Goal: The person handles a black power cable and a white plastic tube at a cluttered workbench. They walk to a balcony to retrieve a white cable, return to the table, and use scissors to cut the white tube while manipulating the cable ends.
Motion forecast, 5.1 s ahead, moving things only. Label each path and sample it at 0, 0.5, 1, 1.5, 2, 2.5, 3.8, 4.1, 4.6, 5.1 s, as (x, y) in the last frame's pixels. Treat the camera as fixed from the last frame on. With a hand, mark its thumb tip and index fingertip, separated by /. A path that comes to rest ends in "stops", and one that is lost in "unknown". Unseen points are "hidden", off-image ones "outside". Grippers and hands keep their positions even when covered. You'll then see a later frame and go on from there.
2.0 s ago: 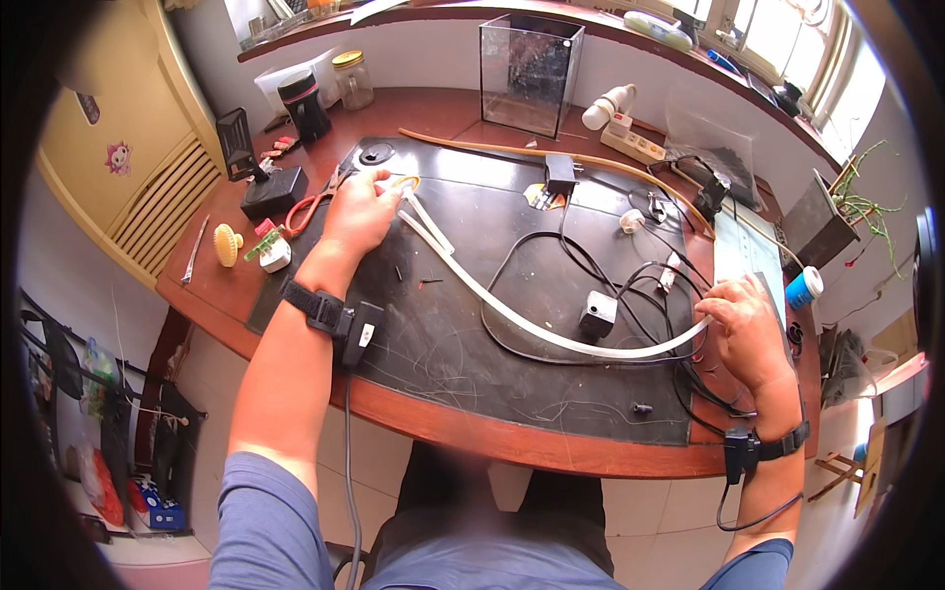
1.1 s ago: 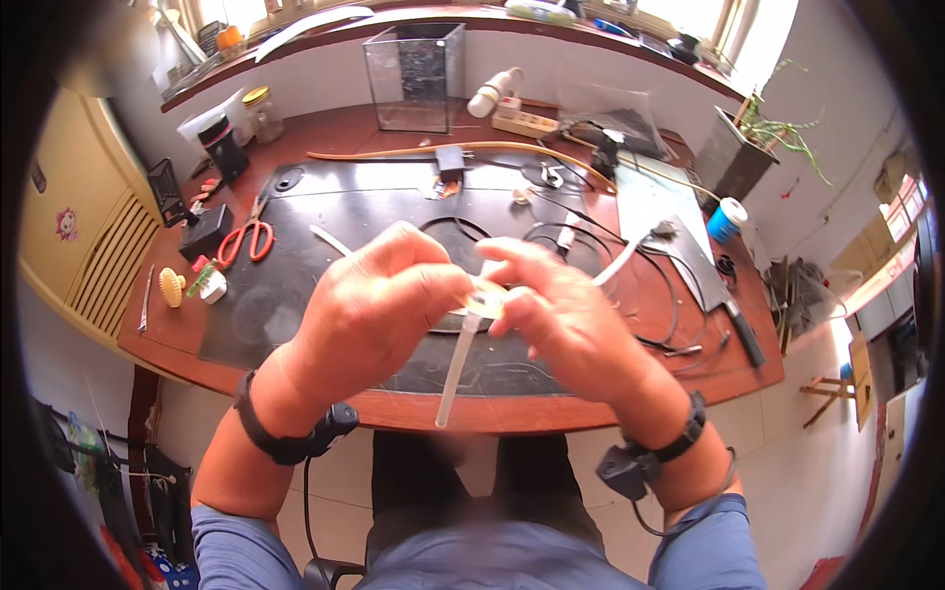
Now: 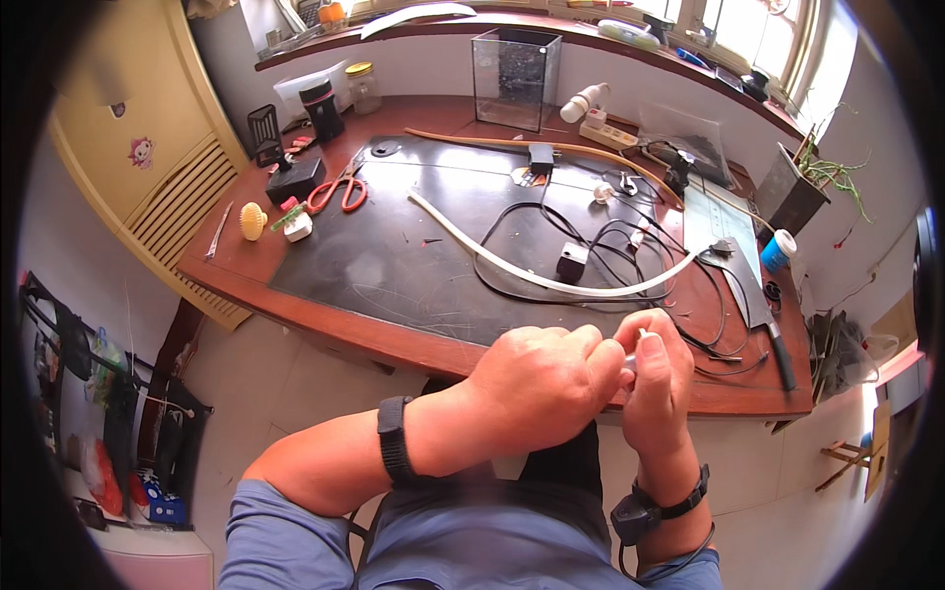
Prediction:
short translucent tube with yellow-rimmed funnel end: (629, 363) (651, 378) (629, 360) (617, 362) (603, 364) (621, 399) (627, 371) (632, 351) (631, 358) (619, 373)
left hand: (616, 376)/(594, 372) (640, 398)/(620, 402) (616, 385)/(610, 388) (579, 362)/(562, 370) (594, 375)/(590, 405) (610, 387)/(619, 419) (612, 373)/(612, 393) (623, 359)/(616, 365) (623, 388)/(589, 362) (587, 404)/(595, 361)
right hand: (642, 336)/(621, 348) (654, 373)/(639, 365) (618, 359)/(617, 354) (589, 330)/(590, 332) (598, 376)/(608, 356) (631, 384)/(622, 371) (644, 352)/(633, 343) (657, 328)/(641, 327) (660, 315)/(631, 343) (631, 316)/(604, 370)

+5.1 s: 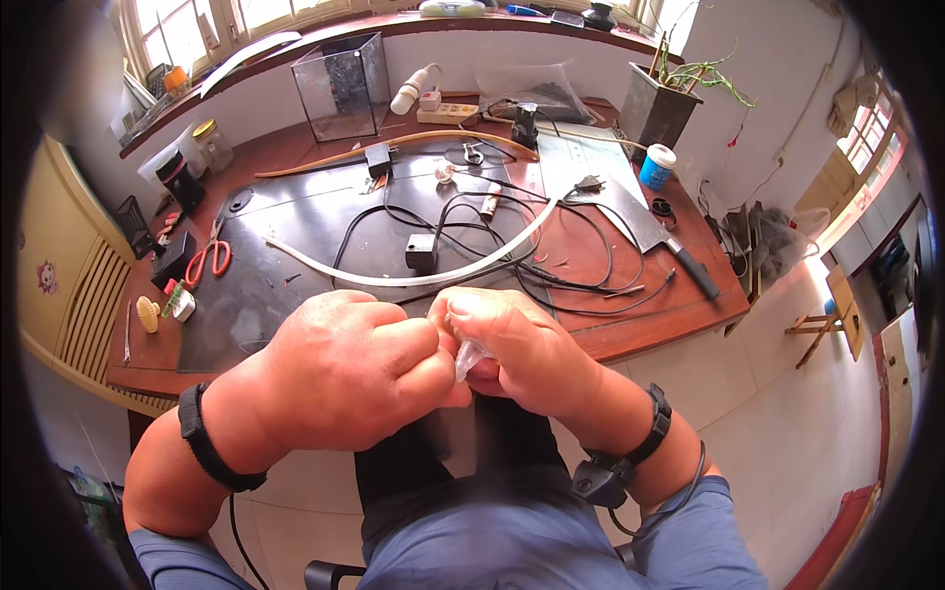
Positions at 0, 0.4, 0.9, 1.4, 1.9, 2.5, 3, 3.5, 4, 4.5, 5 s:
short translucent tube with yellow-rimmed funnel end: (467, 358) (455, 342) (467, 300) (460, 308) (487, 315) hidden hidden (490, 334) (497, 378) (485, 337) (542, 394)
left hand: (452, 397)/(437, 353) (465, 364)/(430, 370) (458, 315)/(449, 297) (456, 320)/(434, 326) (484, 346)/(493, 357) (480, 310)/(486, 301) (452, 308)/(437, 321) (485, 362)/(528, 361) (470, 345)/(502, 408) (479, 359)/(523, 377) (527, 393)/(583, 369)
right hand: (450, 298)/(450, 359) (458, 292)/(452, 322) (476, 259)/(464, 283) (460, 277)/(454, 282) (478, 338)/(472, 310) (470, 281)/(483, 272) (438, 270)/(451, 271) (480, 362)/(487, 326) (504, 357)/(491, 328) (478, 369)/(488, 326) (502, 428)/(514, 363)

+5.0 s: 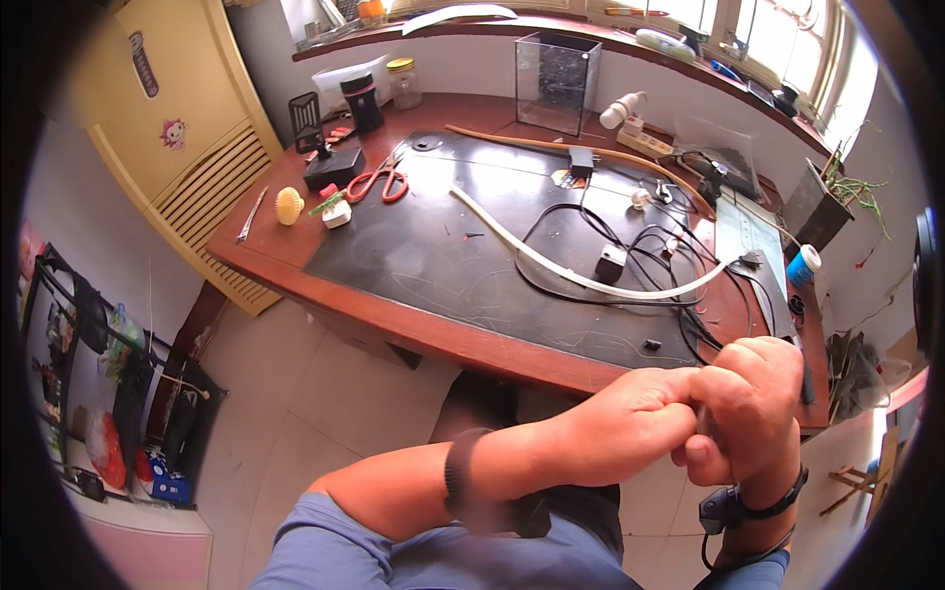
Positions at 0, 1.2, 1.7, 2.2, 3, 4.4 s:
short translucent tube with yellow-rimmed funnel end: (703, 420) (630, 388) (629, 400) (616, 383) (575, 441) (550, 471)
left hand: (685, 417)/(735, 411) (571, 414)/(548, 325) (593, 444)/(583, 371) (604, 448)/(575, 393) (579, 479)/(552, 438) (545, 497)/(550, 429)
right hand: (670, 438)/(692, 388) (602, 422)/(594, 405) (583, 423)/(586, 403) (592, 409)/(585, 405) (585, 437)/(588, 420) (548, 486)/(550, 469)

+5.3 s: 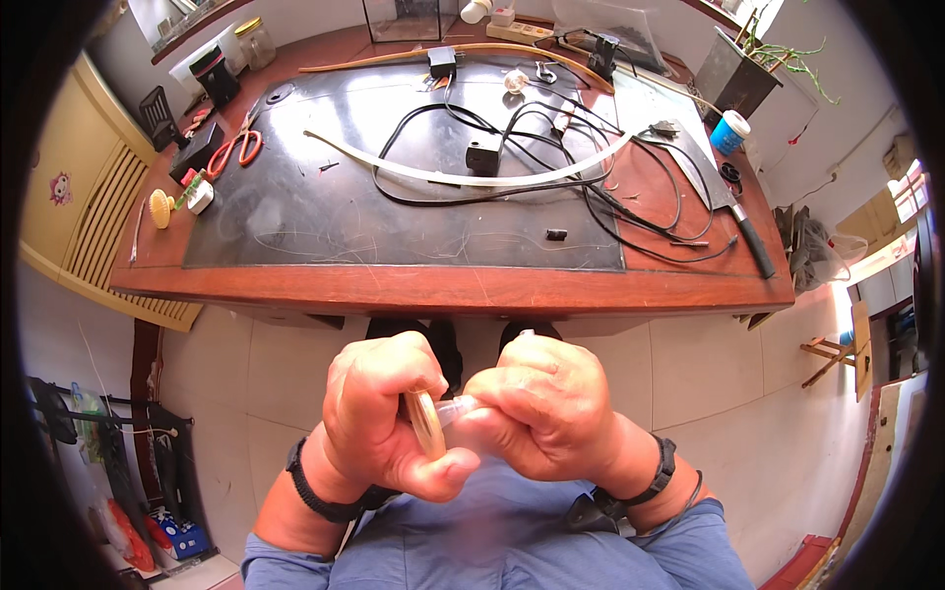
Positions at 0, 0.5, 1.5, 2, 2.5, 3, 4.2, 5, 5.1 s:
short translucent tube with yellow-rimmed funnel end: (459, 407) (462, 384) (464, 384) (462, 362) (452, 367) (458, 401) (438, 329) (447, 322) (436, 296)
left hand: (483, 456)/(437, 373) (474, 446)/(444, 365) (470, 448)/(430, 353) (458, 411)/(432, 306) (460, 389)/(444, 316) (454, 384)/(460, 341) (418, 310)/(407, 270) (428, 297)/(431, 254) (416, 270)/(413, 230)
right hand: (455, 414)/(474, 404) (483, 385)/(479, 367) (463, 388)/(503, 385) (469, 377)/(475, 342) (464, 379)/(463, 356) (469, 415)/(485, 400) (440, 340)/(479, 347) (458, 338)/(498, 331) (450, 310)/(467, 296)

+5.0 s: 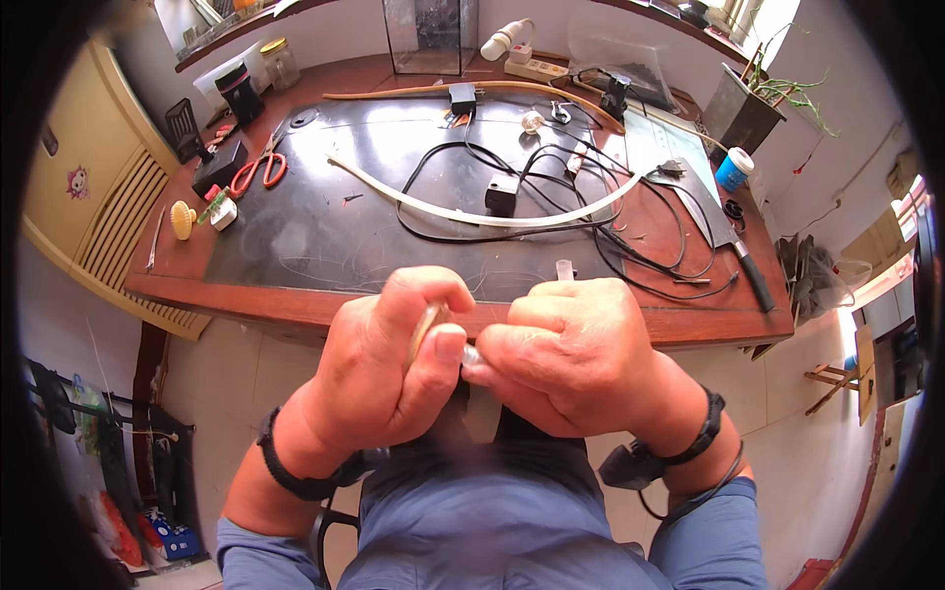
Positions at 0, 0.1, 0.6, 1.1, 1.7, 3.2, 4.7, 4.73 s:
short translucent tube with yellow-rimmed funnel end: (470, 355) (462, 333) (451, 302) (456, 334) (453, 362) (452, 381) (416, 271) (417, 274)
left hand: (454, 333)/(458, 295) (445, 309)/(444, 273) (433, 282)/(417, 241) (473, 391)/(426, 291) (469, 438)/(442, 344) (447, 375)/(458, 325) (392, 255)/(386, 227) (391, 258)/(385, 228)
right hand: (479, 370)/(515, 365) (472, 344)/(489, 334) (455, 314)/(469, 293) (481, 338)/(471, 311) (475, 362)/(493, 347) (461, 408)/(455, 383) (421, 287)/(435, 284) (421, 290)/(435, 286)

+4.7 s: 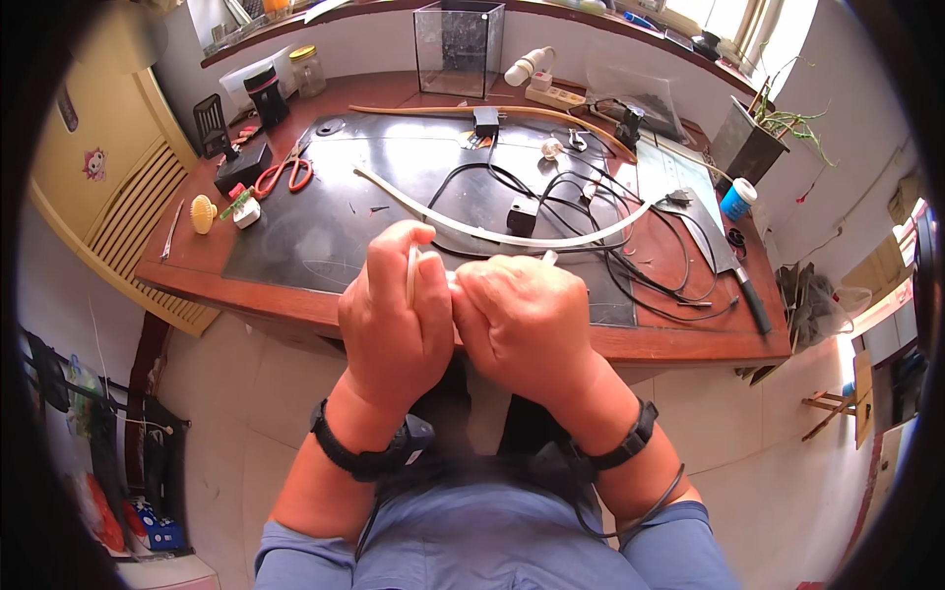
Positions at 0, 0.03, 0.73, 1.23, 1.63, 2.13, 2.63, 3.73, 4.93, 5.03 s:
short translucent tube with yellow-rimmed funnel end: (449, 277) (449, 281) (462, 333) (458, 363) (472, 361) (480, 350) (474, 347) (489, 383) (537, 364) (540, 369)
left hand: (428, 261)/(422, 235) (426, 264)/(422, 236) (455, 356)/(439, 282) (476, 394)/(456, 328) (495, 417)/(459, 348) (497, 411)/(469, 341) (496, 395)/(458, 332) (499, 402)/(468, 358) (516, 366)/(515, 345) (526, 372)/(517, 357)
right hand: (452, 292)/(466, 291) (452, 295)/(466, 293) (480, 336)/(477, 303) (481, 369)/(487, 350) (479, 368)/(510, 350) (482, 360)/(507, 340) (489, 345)/(481, 321) (499, 375)/(492, 352) (564, 349)/(546, 339) (566, 347)/(545, 345)

